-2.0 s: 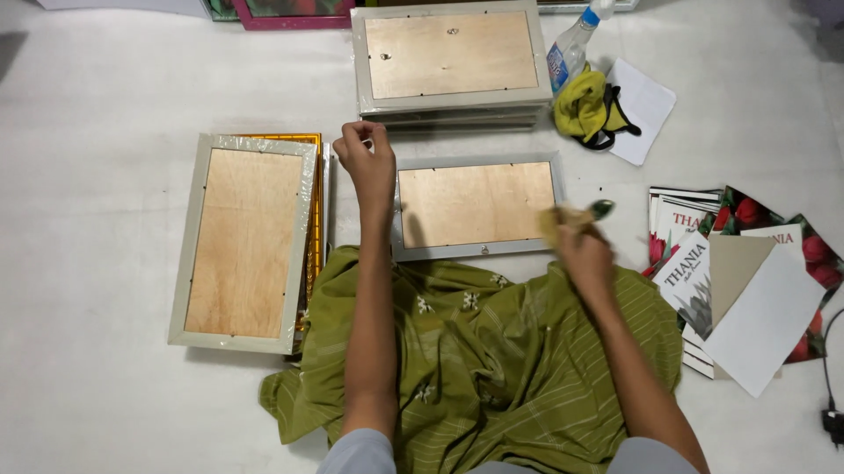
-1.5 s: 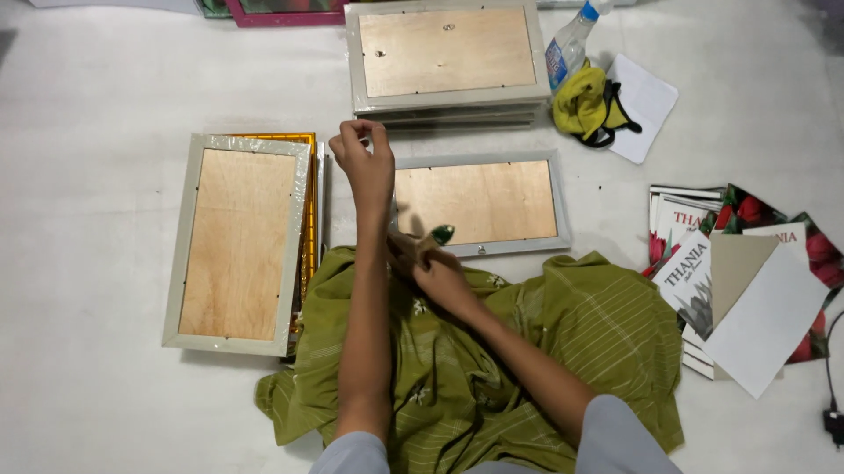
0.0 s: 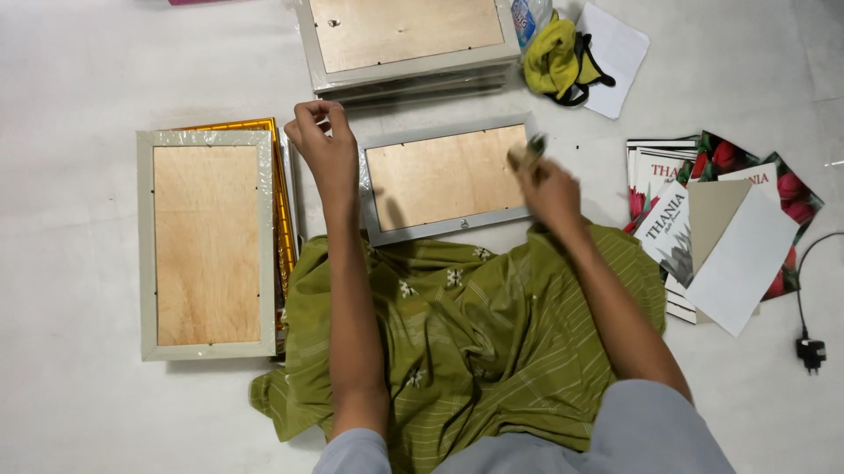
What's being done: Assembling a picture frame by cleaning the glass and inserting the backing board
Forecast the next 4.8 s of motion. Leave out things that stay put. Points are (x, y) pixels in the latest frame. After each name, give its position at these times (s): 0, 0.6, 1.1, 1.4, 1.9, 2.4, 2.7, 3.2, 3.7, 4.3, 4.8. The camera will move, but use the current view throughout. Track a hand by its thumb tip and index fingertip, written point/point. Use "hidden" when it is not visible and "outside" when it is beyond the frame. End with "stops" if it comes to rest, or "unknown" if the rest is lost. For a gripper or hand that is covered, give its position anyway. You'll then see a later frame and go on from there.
wooden paintbrush with green handle tip: (526, 157) (531, 97) (544, 189) (413, 221) (531, 162) (418, 207) (516, 133) (402, 130) (458, 115) (523, 115) (376, 138)
right hand: (516, 168)/(527, 173) (527, 109)/(537, 115) (534, 201)/(533, 189) (428, 242)/(406, 223) (513, 173)/(520, 175) (414, 226)/(427, 242) (504, 142)/(510, 154) (384, 143)/(395, 152) (446, 123)/(455, 123) (500, 117)/(510, 118) (368, 162)/(376, 163)

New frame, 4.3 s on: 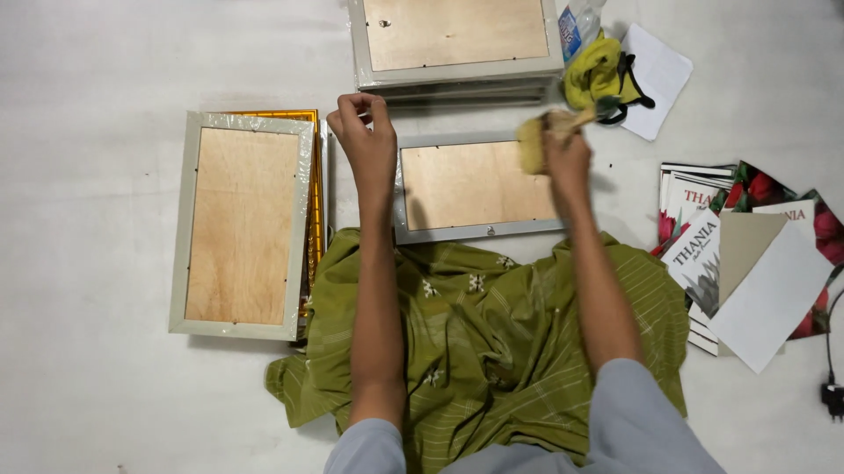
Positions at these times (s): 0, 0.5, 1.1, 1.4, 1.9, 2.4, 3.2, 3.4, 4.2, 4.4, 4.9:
wooden paintbrush with green handle tip: (559, 129) (413, 139) (593, 141) (485, 171) (554, 162) (438, 207) (439, 187) (428, 188) (423, 128) (408, 169) (417, 227)
right hand: (537, 129)/(546, 131) (404, 162)/(411, 164) (577, 145)/(586, 154) (477, 181)/(475, 188) (527, 166)/(539, 173) (442, 217)/(440, 210) (439, 211)/(444, 213) (423, 204)/(429, 214) (407, 150)/(415, 146) (410, 186)/(411, 175) (429, 240)/(433, 244)

